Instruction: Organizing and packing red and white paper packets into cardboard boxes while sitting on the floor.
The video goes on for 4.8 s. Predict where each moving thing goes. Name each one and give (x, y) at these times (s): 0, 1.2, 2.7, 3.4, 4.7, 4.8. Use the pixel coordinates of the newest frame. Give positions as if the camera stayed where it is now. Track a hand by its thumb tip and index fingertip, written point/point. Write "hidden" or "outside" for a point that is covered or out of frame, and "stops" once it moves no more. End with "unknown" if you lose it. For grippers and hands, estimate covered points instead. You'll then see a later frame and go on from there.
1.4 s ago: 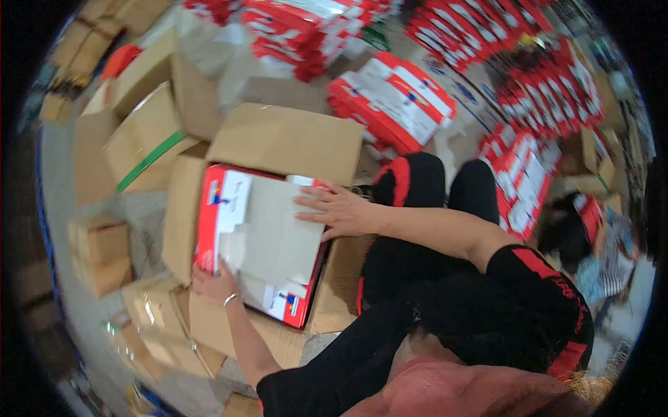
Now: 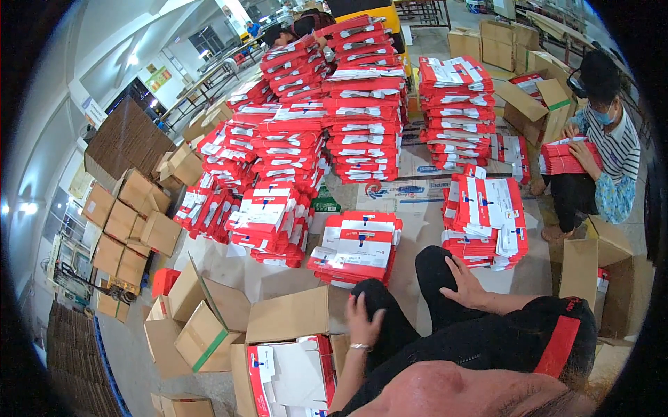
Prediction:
tied bundle of red and white packets: (352, 26) (352, 26) (292, 109) (286, 112) (254, 185) (254, 197)
left hand: (382, 312)/(363, 294) (382, 288)/(377, 283) (306, 129)/(293, 146) (294, 125)/(288, 137) (269, 298)/(290, 297) (267, 304)/(288, 302)
right hand: (443, 292)/(449, 258) (422, 277)/(412, 260) (319, 114)/(328, 118) (311, 115)/(320, 118) (324, 174)/(328, 199) (333, 189)/(335, 209)

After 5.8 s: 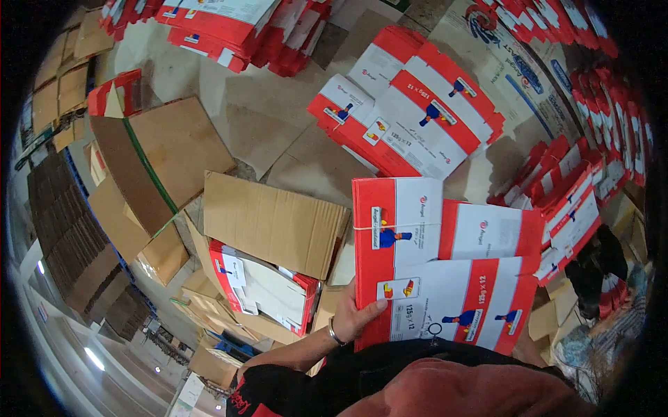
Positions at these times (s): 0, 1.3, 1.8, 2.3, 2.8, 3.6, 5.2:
tied bundle of red and white packets: (444, 271) (439, 301) hidden (455, 333) (468, 282) (394, 356) (359, 323)
tied bundle of red and white packets: hidden hidden (429, 331) (393, 307) (407, 318) (377, 359) (348, 309)
left hand: (384, 302)/(381, 273) (368, 304)/(372, 278) (388, 330)/(393, 305) (402, 299)/(431, 275) (428, 324)/(403, 273) (358, 340)/(371, 323) (327, 337)/(312, 317)
right hand: (503, 280)/(485, 275) (507, 306)/(520, 289) unknown

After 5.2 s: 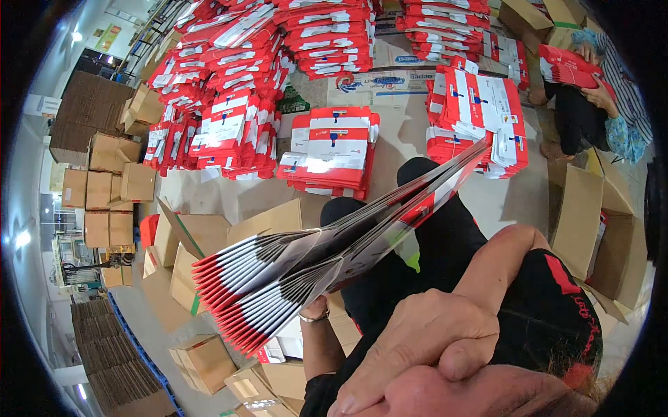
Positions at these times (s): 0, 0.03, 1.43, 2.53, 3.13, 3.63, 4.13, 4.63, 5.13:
tied bundle of red and white packets: (334, 266) (334, 266) (345, 227) (396, 208) (426, 189) (430, 185) (428, 187) (424, 183) (423, 183)
tied bundle of red and white packets: (308, 240) (308, 240) (298, 225) (371, 216) (400, 199) (397, 200) (393, 202) (388, 204) (384, 208)
left hand: (305, 282)/(287, 264) (304, 281)/(287, 263) (226, 271)/(221, 253) (358, 211)/(361, 201) (403, 194)/(370, 165) (362, 206)/(348, 176) (385, 212)/(367, 206) (399, 216)/(368, 216) (368, 226)/(358, 213)
right hand: (519, 335)/(485, 343) (542, 325)/(511, 334) (386, 120)/(386, 95) (372, 173)/(361, 161) (396, 183)/(401, 132) (401, 182)/(401, 144) (396, 185)/(394, 145) (384, 194)/(383, 152) (386, 192)/(383, 152)

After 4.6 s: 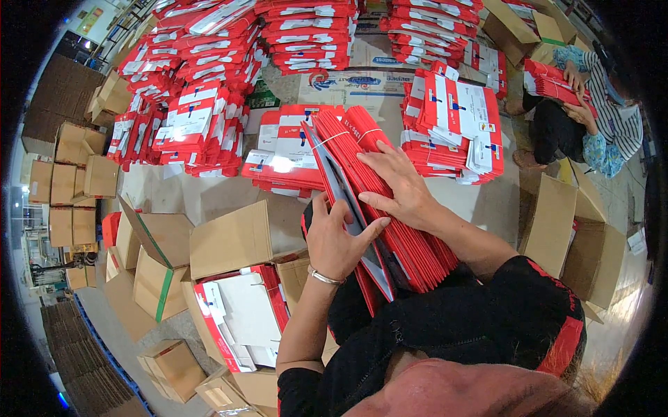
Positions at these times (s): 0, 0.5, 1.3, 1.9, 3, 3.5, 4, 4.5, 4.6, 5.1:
tied bundle of red and white packets: (365, 211) (361, 216) (356, 216) (354, 217) (354, 218) (349, 218) (345, 221) stops
left hand: (377, 224)/(344, 224) (343, 234)/(334, 221) (360, 231)/(339, 229) (355, 233)/(339, 228) (356, 235)/(340, 226) (369, 232)/(343, 230) (368, 238)/(344, 230) (361, 246)/(345, 230) (369, 243)/(345, 228) (363, 235)/(354, 222)
right hand: (362, 200)/(362, 155) (364, 198)/(362, 155) (363, 197)/(351, 167) (362, 196)/(350, 169) (365, 194)/(353, 166) (363, 196)/(347, 169) (355, 211)/(351, 171) (356, 212)/(354, 177) (355, 217)/(354, 180) (360, 209)/(344, 190)

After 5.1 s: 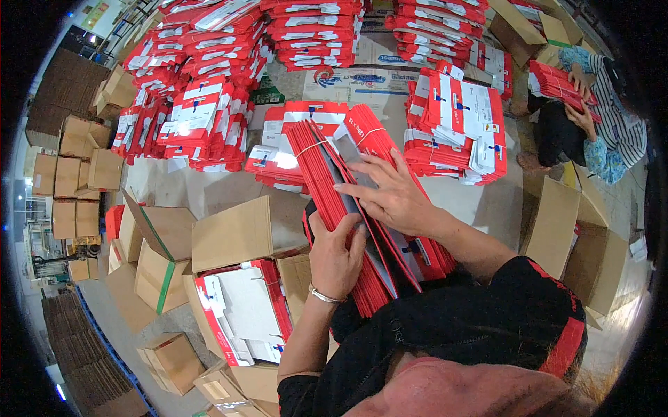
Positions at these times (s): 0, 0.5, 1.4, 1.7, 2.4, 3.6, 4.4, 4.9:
tied bundle of red and white packets: (395, 190) (396, 190) (394, 194) (394, 197) (371, 204) (361, 208) stops
tied bundle of red and white packets: (344, 217) (341, 219) (334, 225) (331, 226) (317, 235) (306, 236) stops
left hand: (362, 232)/(354, 219) (341, 239)/(340, 219) (345, 246)/(330, 226) (339, 245)/(320, 209) (365, 222)/(335, 187) (339, 227)/(330, 220) (348, 227)/(331, 221) (345, 227)/(333, 220)
right hand: (360, 206)/(345, 187) (373, 198)/(353, 184) (371, 205)/(362, 171) (376, 203)/(363, 165) (349, 201)/(358, 137) (345, 199)/(348, 147) (348, 198)/(349, 148) (350, 196)/(348, 149)

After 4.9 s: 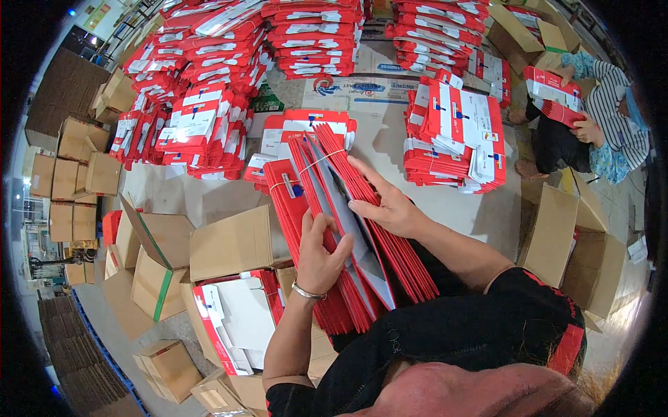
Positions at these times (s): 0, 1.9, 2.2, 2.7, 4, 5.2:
tied bundle of red and white packets: (360, 219) (355, 222) (352, 223) (350, 224) (341, 224) (333, 230)
tied bundle of red and white packets: (305, 242) (303, 242) (301, 242) (301, 243) (300, 245) (304, 264)
left hand: (347, 238)/(335, 231) (348, 241)/(336, 228) (367, 239)/(342, 230) (352, 240)/(337, 231) (343, 244)/(328, 234) (306, 216)/(304, 194)
right hand: (353, 206)/(351, 159) (354, 199)/(347, 163) (350, 199)/(343, 165) (350, 199)/(345, 168) (351, 200)/(340, 172) (281, 171)/(288, 159)

